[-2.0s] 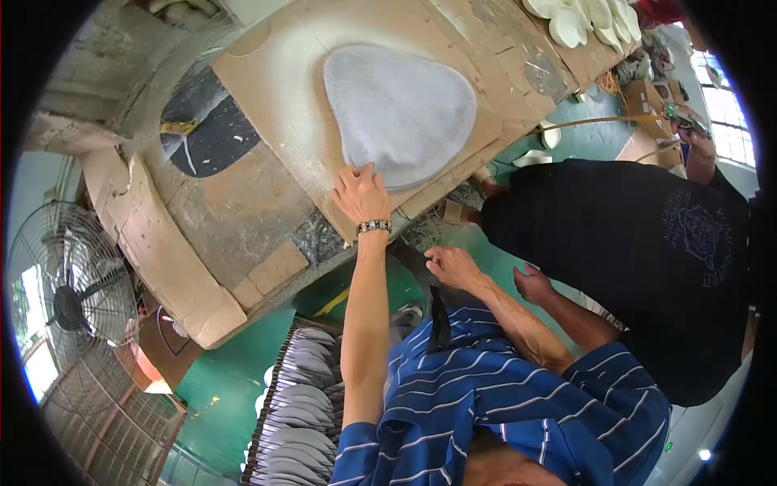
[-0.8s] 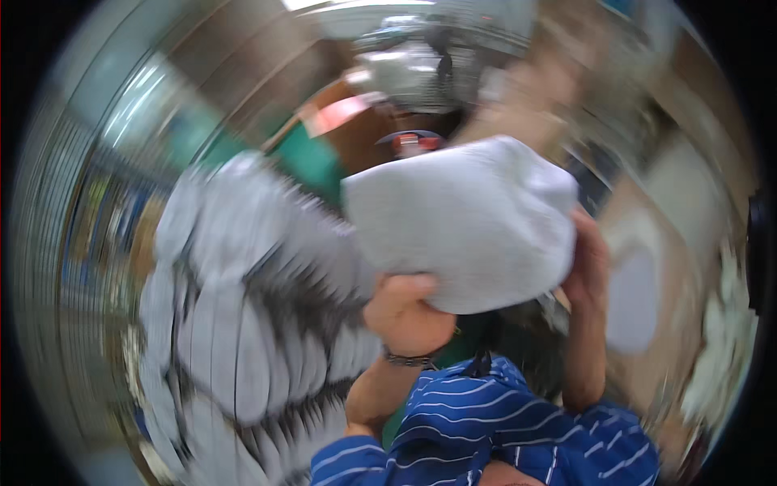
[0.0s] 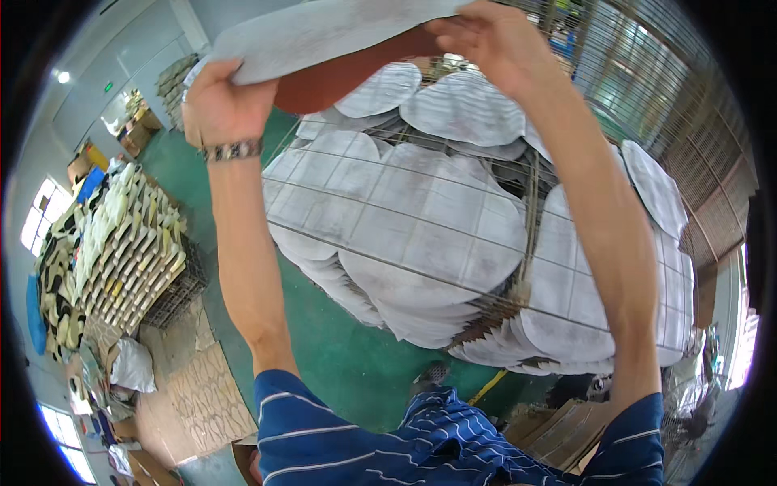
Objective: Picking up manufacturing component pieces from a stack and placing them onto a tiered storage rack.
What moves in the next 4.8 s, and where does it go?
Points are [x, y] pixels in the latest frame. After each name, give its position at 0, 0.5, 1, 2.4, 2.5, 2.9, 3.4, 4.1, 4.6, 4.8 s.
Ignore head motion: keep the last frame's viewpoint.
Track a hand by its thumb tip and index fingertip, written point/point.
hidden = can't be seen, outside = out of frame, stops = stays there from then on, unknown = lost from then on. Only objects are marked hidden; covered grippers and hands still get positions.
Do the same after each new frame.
grey seat-shaped fabric piece: [334, 43] [320, 157] [336, 170] stops
grey seat-shaped fabric piece: outside outside outside outside outside outside outside [637, 470] [661, 233] [589, 150]
left hand: [241, 65]/[247, 37] [275, 215]/[265, 194] [266, 206]/[250, 193] outside outside outside outside [647, 478]/[664, 468] [627, 183]/[667, 152] [451, 89]/[480, 66]
right hand: [466, 13]/[449, 13] [383, 143]/[386, 151] [518, 200]/[512, 172] outside outside outside outside outside [736, 304]/[730, 282] [684, 209]/[672, 194]

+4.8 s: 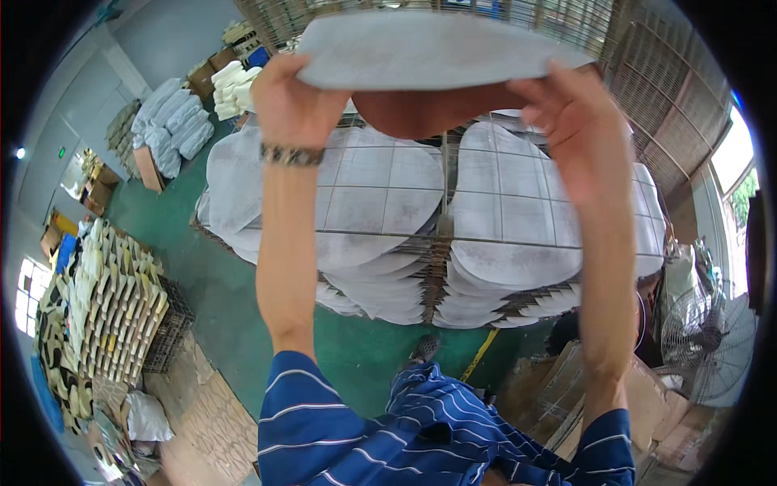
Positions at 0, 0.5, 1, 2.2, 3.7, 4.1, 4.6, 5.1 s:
grey seat-shaped fabric piece: [437, 67] [358, 187] [348, 187] stops
grey seat-shaped fabric piece: outside outside outside outside outside [658, 421] [646, 133] [524, 185]
left hand: [293, 67]/[319, 40] [262, 206]/[258, 182] [230, 193]/[213, 173] outside outside [671, 403]/[688, 393] [562, 66]/[572, 41] [459, 218]/[466, 183]
right hand: [554, 74]/[536, 68] [372, 233]/[363, 247] [451, 312]/[437, 307] outside/[504, 479] outside [643, 485]/[651, 473] [725, 193]/[718, 179] [588, 207]/[592, 187]

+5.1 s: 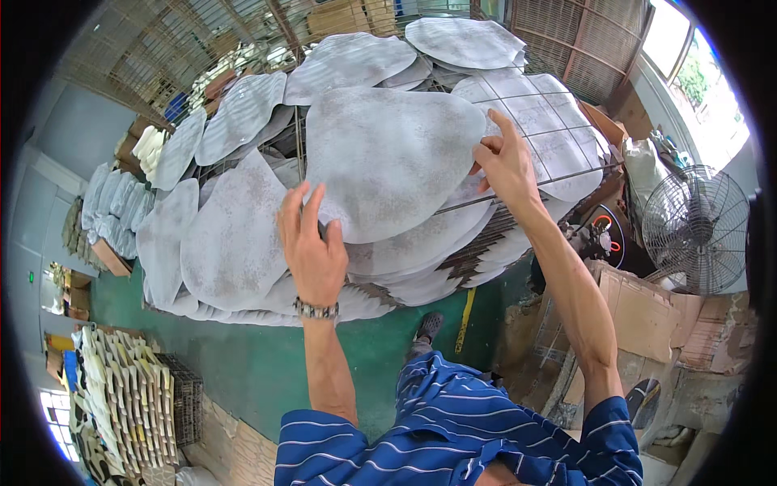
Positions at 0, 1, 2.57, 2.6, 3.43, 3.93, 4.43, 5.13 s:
grey seat-shaped fabric piece: [391, 158] [407, 166] stops
grey seat-shaped fabric piece: outside outside outside outside [594, 470] [685, 344] [555, 117] [523, 128]
left hand: [330, 222]/[319, 187] [508, 334]/[524, 311] [545, 455]/[554, 455] [544, 454]/[552, 455] [628, 462]/[632, 461] [715, 285]/[716, 282] [457, 34]/[463, 35] [451, 65]/[461, 54]
right hand: [482, 150]/[485, 123] [571, 258]/[577, 243] [506, 440]/[505, 440] [506, 440]/[505, 441] outside [663, 422]/[669, 409] [610, 172]/[602, 159] [572, 216]/[561, 203]

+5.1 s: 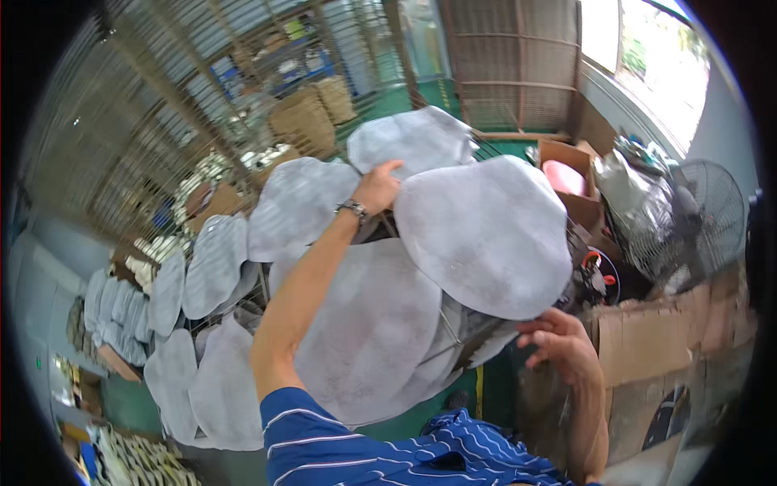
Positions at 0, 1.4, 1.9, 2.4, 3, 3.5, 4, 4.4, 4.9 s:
grey seat-shaped fabric piece: [483, 234] [524, 243] stops
grey seat-shaped fabric piece: outside outside outside outside outside outside [690, 398] [667, 164] [398, 130]
hinged wire grid shelf: hidden [231, 172] [369, 246] stops
left hand: [397, 184]/[406, 164] [383, 256]/[387, 209] [587, 413]/[602, 405] [592, 469]/[600, 466] outside outside [714, 331]/[719, 341] [599, 52]/[627, 74] [346, 96]/[352, 103]
right hand: [541, 332]/[531, 313] [554, 382]/[548, 374] [577, 429]/[571, 423] [562, 485]/[557, 481] outside outside [670, 470]/[675, 457] [714, 219]/[712, 212] [429, 149]/[425, 154]

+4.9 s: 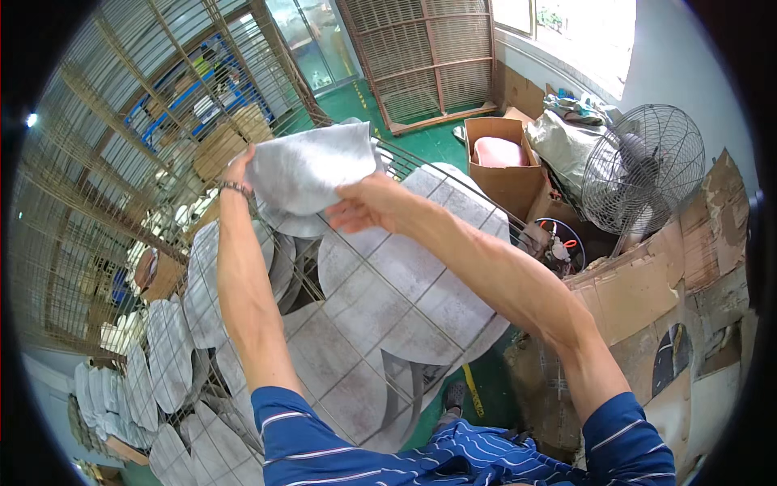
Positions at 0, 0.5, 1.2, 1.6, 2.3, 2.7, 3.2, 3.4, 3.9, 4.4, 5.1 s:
grey seat-shaped fabric piece: [312, 166] [319, 184] [330, 174] [316, 178] stops
grey seat-shaped fabric piece: [629, 477] [629, 477] [629, 477] [629, 477] [629, 477] [629, 477] [633, 475] [631, 475] [665, 481] [707, 403] outside
left hand: [255, 141]/[265, 145] [265, 149]/[273, 156] [281, 151]/[262, 159] [250, 139]/[241, 159] [693, 214]/[698, 195] [619, 442]/[626, 437] [619, 466]/[635, 459] [620, 463]/[635, 448] [672, 465]/[678, 458] [700, 409]/[717, 371] outside
right hand: [340, 188]/[340, 191] [382, 151]/[389, 156] [381, 114]/[383, 114] [403, 88]/[413, 95] [608, 373]/[603, 363] [583, 458]/[580, 454] [582, 482]/[580, 479] [586, 471]/[585, 469] [612, 473]/[618, 477] [690, 439]/[684, 420] [523, 387]/[462, 355]

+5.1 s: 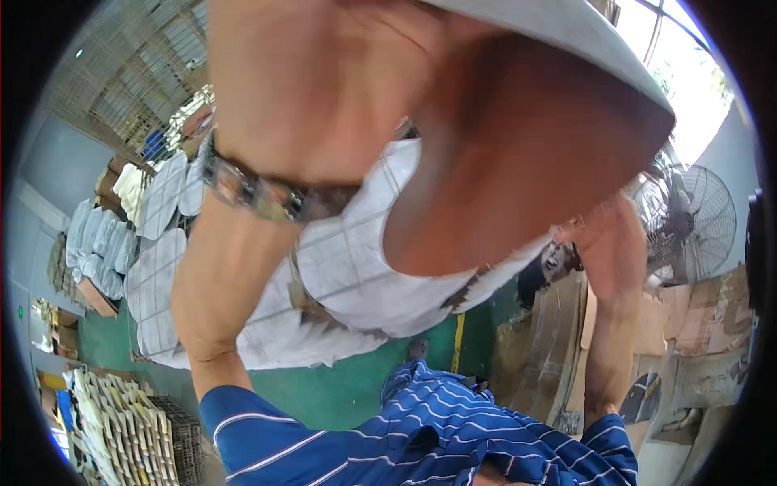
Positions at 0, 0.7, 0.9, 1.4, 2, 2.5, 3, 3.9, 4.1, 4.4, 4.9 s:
grey seat-shaped fabric piece: [534, 128] [305, 35] [334, 87] [326, 92] stops
grey seat-shaped fabric piece: outside outside outside outside outside outside outside outside outside [629, 459] [660, 322]
left hand: outside [251, 37]/[260, 25] [273, 111]/[274, 103] [258, 102]/[260, 85] [605, 109]/[634, 89] [612, 379]/[624, 381] [531, 416]/[537, 413] [573, 476]/[574, 473] outside [646, 450]/[653, 447] [644, 323]/[677, 274]
right hand: [621, 188]/[581, 162] [519, 160]/[511, 145] [530, 179]/[523, 163] [570, 237]/[567, 218] [554, 356]/[553, 347] [534, 424]/[534, 417] [526, 452]/[525, 447] [547, 475]/[549, 478] outside outside [702, 387]/[703, 361]

